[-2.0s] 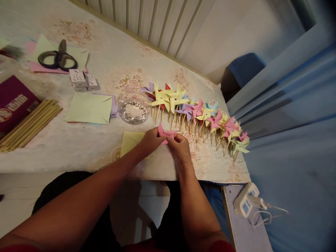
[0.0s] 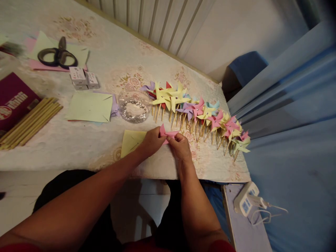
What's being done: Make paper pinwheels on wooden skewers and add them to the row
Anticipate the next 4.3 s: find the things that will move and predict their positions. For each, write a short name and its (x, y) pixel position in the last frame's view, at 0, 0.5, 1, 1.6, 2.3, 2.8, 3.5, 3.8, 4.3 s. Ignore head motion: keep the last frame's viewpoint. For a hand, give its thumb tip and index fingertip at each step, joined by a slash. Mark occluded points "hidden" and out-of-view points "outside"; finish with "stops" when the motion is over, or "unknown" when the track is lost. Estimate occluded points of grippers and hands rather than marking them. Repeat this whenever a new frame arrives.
right hand: (167, 137)/(166, 135) (167, 137)/(166, 136) (167, 139)/(167, 137) (167, 138)/(167, 137) (169, 139)/(169, 139) (170, 137)/(170, 137) (169, 138)/(168, 137) (171, 137)/(168, 135) (174, 136)/(171, 135)

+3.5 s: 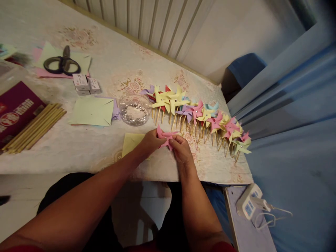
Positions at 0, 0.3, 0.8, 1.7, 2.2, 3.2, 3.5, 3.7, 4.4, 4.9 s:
pink paper pinwheel: (167, 138) (167, 137) (169, 137) (168, 137) (168, 139) (159, 137) (157, 136) stops
left hand: (167, 140)/(164, 139) (165, 139)/(164, 138) (167, 139)/(165, 139) (167, 140)/(165, 139) (168, 141)/(165, 140) (158, 141)/(157, 137) (155, 141)/(154, 140) (153, 140)/(154, 136) stops
right hand: (169, 140)/(168, 140) (171, 139)/(168, 137) (173, 138)/(171, 137) (175, 135)/(172, 138) (179, 134)/(174, 138) (162, 140)/(162, 142) stops

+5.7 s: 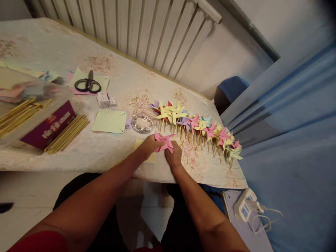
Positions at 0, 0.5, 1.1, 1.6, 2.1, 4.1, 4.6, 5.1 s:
pink paper pinwheel: (165, 141) (166, 143) (162, 138) (150, 137) hidden (125, 166) stops
left hand: (166, 144)/(164, 142) (167, 144)/(166, 142) (163, 141)/(161, 140) (153, 140)/(153, 138) unknown
right hand: (167, 146)/(166, 146) (167, 146)/(166, 146) (167, 145)/(166, 145) (168, 145)/(165, 147) (164, 154)/(161, 153) (154, 160)/(154, 156) stops

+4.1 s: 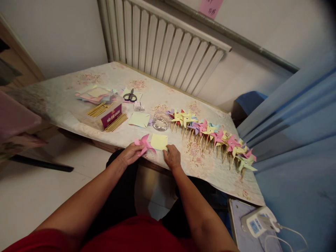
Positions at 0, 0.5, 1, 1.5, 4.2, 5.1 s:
pink paper pinwheel: (145, 145) (145, 145) (144, 145) (145, 145) (123, 152) (139, 154)
thin wooden skewer: hidden hidden hidden hidden (122, 123) (188, 153)
left hand: (145, 146)/(145, 145) (145, 146)/(145, 146) (145, 147)/(146, 145) (145, 147)/(145, 145) (123, 152)/(126, 152) (140, 155)/(142, 152)
right hand: (165, 150)/(166, 147) (166, 149)/(166, 147) (166, 149)/(166, 148) (166, 150)/(166, 148) (126, 125)/(123, 126) (187, 156)/(185, 157)

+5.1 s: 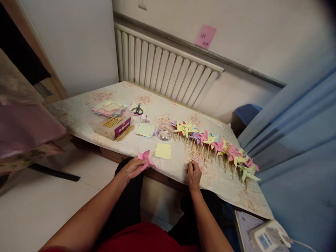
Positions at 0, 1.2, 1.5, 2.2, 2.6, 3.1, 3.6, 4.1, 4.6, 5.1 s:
pink paper pinwheel: (146, 160) (150, 160) (150, 159) (150, 159) (151, 159) (150, 160) (151, 159) (170, 153) (186, 144) (185, 144)
thin wooden skewer: (191, 161) (196, 165) (195, 164) (198, 163) (198, 164) (199, 165) (200, 167) (195, 157) (198, 143) (199, 140)
right hand: (190, 164)/(188, 165) (192, 167)/(189, 168) (190, 167)/(188, 168) (191, 167)/(190, 167) (190, 167)/(190, 167) (195, 166)/(193, 167) (196, 167)/(195, 166) (194, 160)/(194, 156) (197, 143)/(197, 141) (198, 140)/(198, 139)

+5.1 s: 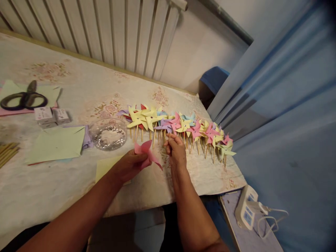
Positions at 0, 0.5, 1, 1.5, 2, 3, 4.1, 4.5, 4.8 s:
thin wooden skewer: (169, 137) (170, 138) (168, 138) (168, 137) (167, 137) (167, 139) (155, 148) (160, 151) (157, 155)
right hand: (168, 138)/(167, 135) (169, 137)/(169, 141) (168, 138)/(168, 140) (169, 138)/(168, 139) (168, 137)/(167, 139) (167, 138)/(167, 140) (161, 143)/(161, 142) (167, 150)/(165, 153) (164, 156)/(161, 159)

